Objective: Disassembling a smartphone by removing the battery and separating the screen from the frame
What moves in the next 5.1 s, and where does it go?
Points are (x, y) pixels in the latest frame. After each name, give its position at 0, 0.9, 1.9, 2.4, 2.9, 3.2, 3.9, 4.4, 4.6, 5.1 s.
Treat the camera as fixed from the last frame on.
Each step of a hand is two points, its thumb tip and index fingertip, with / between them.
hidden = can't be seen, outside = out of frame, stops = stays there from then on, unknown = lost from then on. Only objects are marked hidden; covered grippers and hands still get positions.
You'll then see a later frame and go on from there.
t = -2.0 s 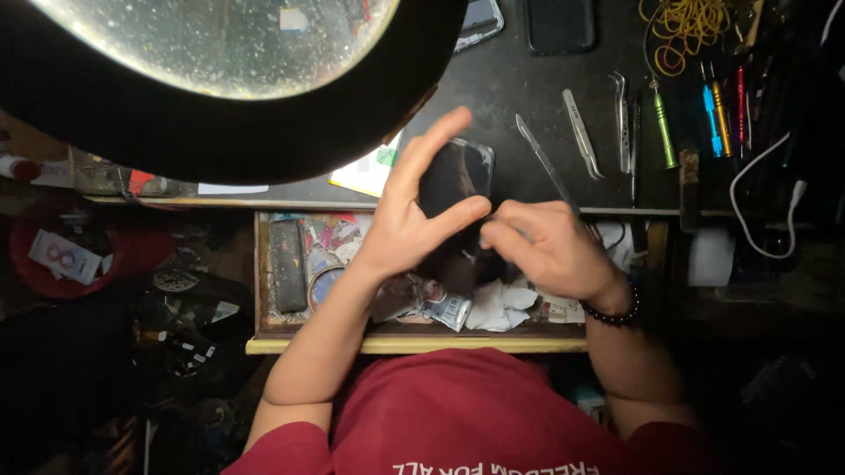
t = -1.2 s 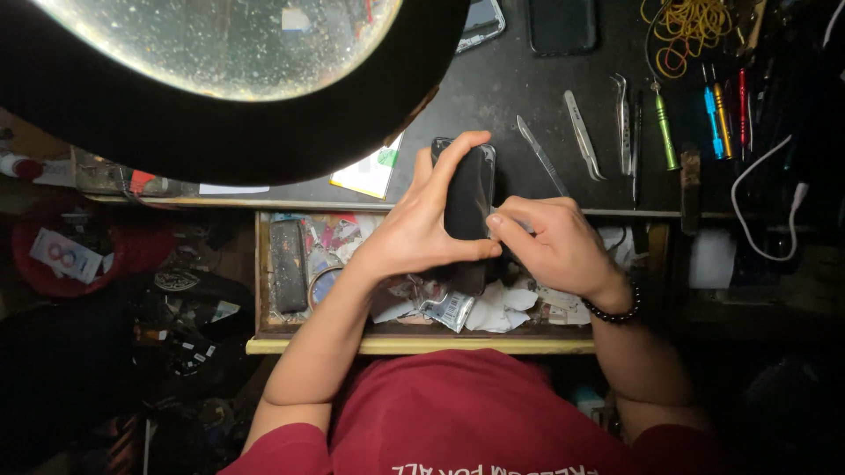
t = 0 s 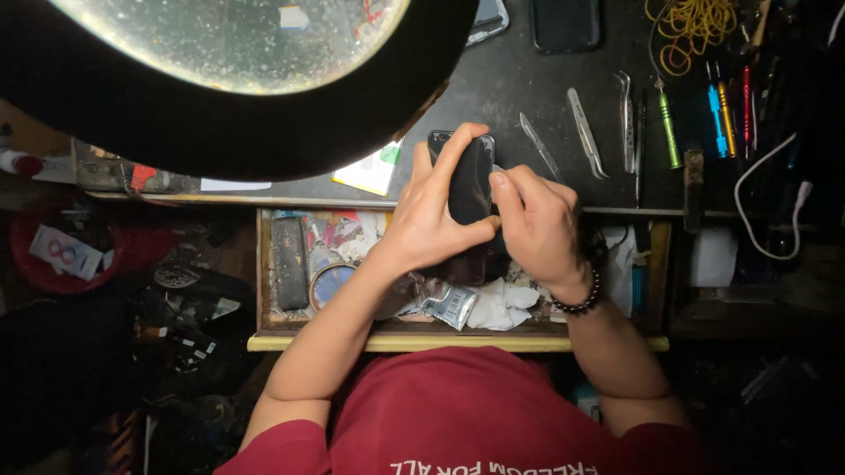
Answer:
black smartphone screen assembly: (465, 201) (477, 215) (479, 225) (479, 231) (492, 234) (507, 212) (460, 170) stops
thin translucent plastic pry card: (498, 170) (529, 190) (524, 196) (518, 187) hidden hidden hidden hidden hidden hidden
left hand: (501, 224)/(488, 116) (510, 230)/(460, 129) (510, 238)/(494, 165) (510, 251)/(502, 168) (507, 257)/(518, 170) (526, 205)/(552, 136) (470, 132)/(419, 87) (465, 164)/(416, 118) (466, 162)/(417, 113) (467, 153)/(412, 99)
right hand: (502, 174)/(498, 202) (543, 191)/(539, 221) (528, 203)/(561, 222) (526, 189)/(544, 214) (533, 191)/(541, 204) (558, 199)/(556, 201) (497, 237)/(511, 247) (498, 250)/(516, 267) (490, 249)/(515, 274) (494, 234)/(516, 265)

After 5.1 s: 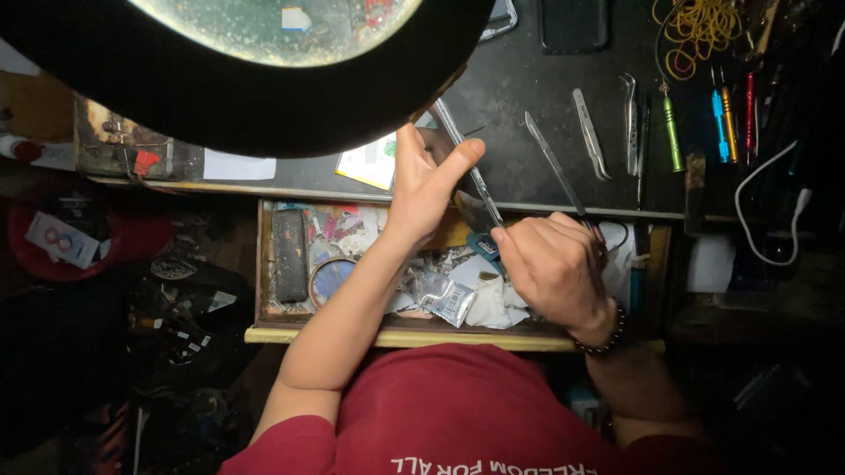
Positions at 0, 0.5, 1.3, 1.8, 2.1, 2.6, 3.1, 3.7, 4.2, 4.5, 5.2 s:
black smartphone screen assembly: (463, 169) (464, 160) (489, 185) (486, 189) (486, 189) (485, 191) (484, 193) (484, 196) (502, 209) (498, 199) (478, 146)
thin translucent plastic pry card: hidden hidden hidden hidden hidden hidden hidden hidden (547, 117) (532, 152) (552, 247)
left hand: (472, 147)/(420, 90) (487, 151)/(431, 74) (511, 199)/(486, 86) (517, 216)/(485, 85) (516, 221)/(488, 86) (515, 228)/(488, 88) (516, 234)/(494, 91) (513, 236)/(495, 99) (510, 247)/(512, 118) (514, 231)/(502, 110) (477, 136)/(424, 75)
right hand: (498, 227)/(518, 259) (493, 222)/(526, 249) (509, 183)/(540, 220) (507, 173)/(530, 210) (506, 161)/(530, 198) (507, 153)/(532, 191) (511, 138)/(528, 177) (515, 121)/(529, 161) (539, 105)/(585, 153) (546, 148)/(560, 194) (530, 231)/(542, 234)

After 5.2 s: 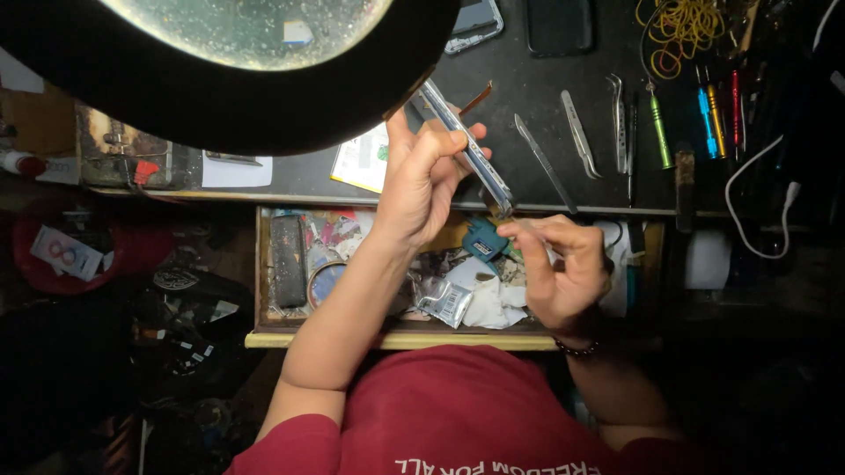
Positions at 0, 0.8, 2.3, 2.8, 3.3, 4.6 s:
black smartphone screen assembly: (465, 148) (520, 154) (481, 133) (478, 126) (475, 134) (456, 150)
thin translucent plastic pry card: (539, 243) hidden (489, 172) (483, 179) (475, 190) hidden
left hand: (462, 138)/(411, 81) (517, 214)/(429, 82) (479, 209)/(445, 128) (478, 217)/(437, 109) (471, 211)/(436, 109) (467, 173)/(432, 131)
right hand: (517, 228)/(528, 231) (592, 188)/(605, 194) (497, 165)/(495, 196) (492, 173)/(489, 203) (479, 190)/(479, 216) (448, 225)/(458, 244)

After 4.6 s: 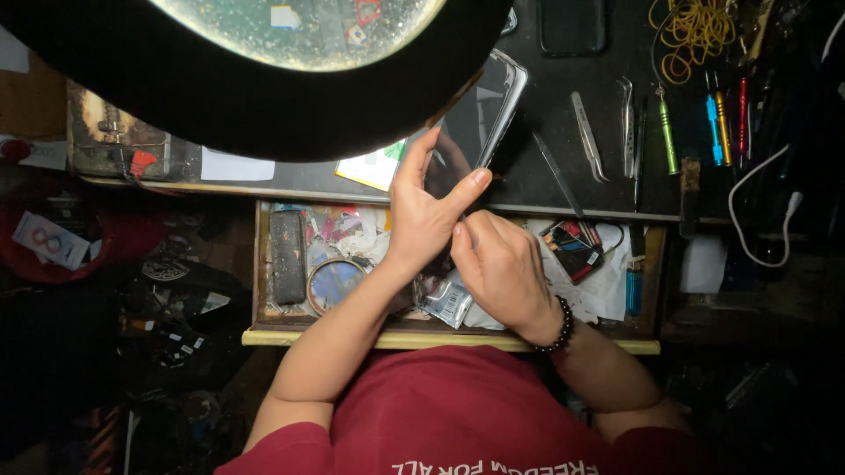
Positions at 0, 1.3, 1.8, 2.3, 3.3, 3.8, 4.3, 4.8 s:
black smartphone screen assembly: (469, 152) (490, 154) (483, 177) (506, 174) (455, 213) (463, 213) (464, 222) (467, 231)
metal scalpel: (553, 168) (553, 168) (553, 168) (553, 168) (553, 168) (536, 144) (654, 152) (590, 197)
left hand: (481, 176)/(444, 132) (498, 207)/(457, 135) (482, 218)/(464, 147) (503, 237)/(464, 163) (450, 210)/(485, 158) (462, 204)/(487, 180) (454, 214)/(482, 196) (449, 219)/(474, 206)
right hand: (460, 229)/(469, 248) (534, 194)/(548, 140) (477, 261)/(508, 191) (498, 227)/(495, 195) (557, 168)/(557, 170) (547, 168)/(558, 171) (639, 170)/(627, 148) (535, 186)/(524, 172)

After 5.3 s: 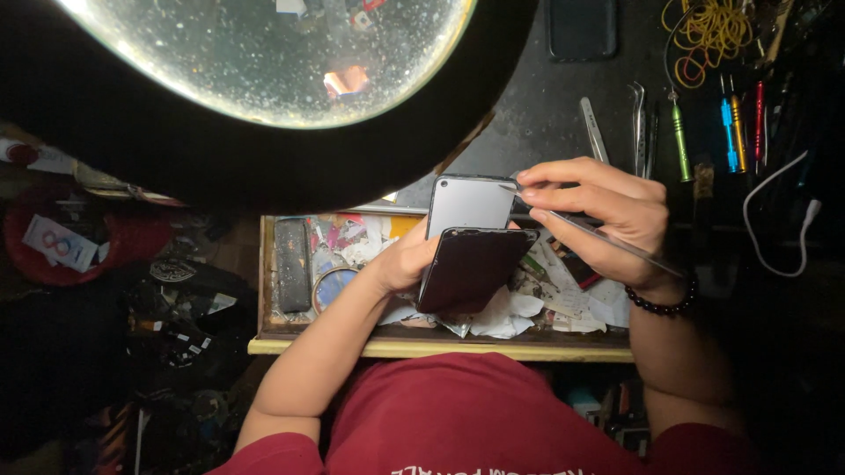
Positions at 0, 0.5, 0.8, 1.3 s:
black smartphone screen assembly: (471, 244) (472, 247) (475, 252) (477, 260)
metal scalpel: (594, 232) (593, 237) (610, 223) (617, 180)
left hand: (456, 235)/(486, 221) (470, 243)/(511, 225) (477, 258)/(506, 234) (493, 290)/(516, 259)
right hand: (531, 207)/(524, 198) (532, 206)/(522, 200) (533, 203)/(528, 202) (550, 211)/(541, 221)

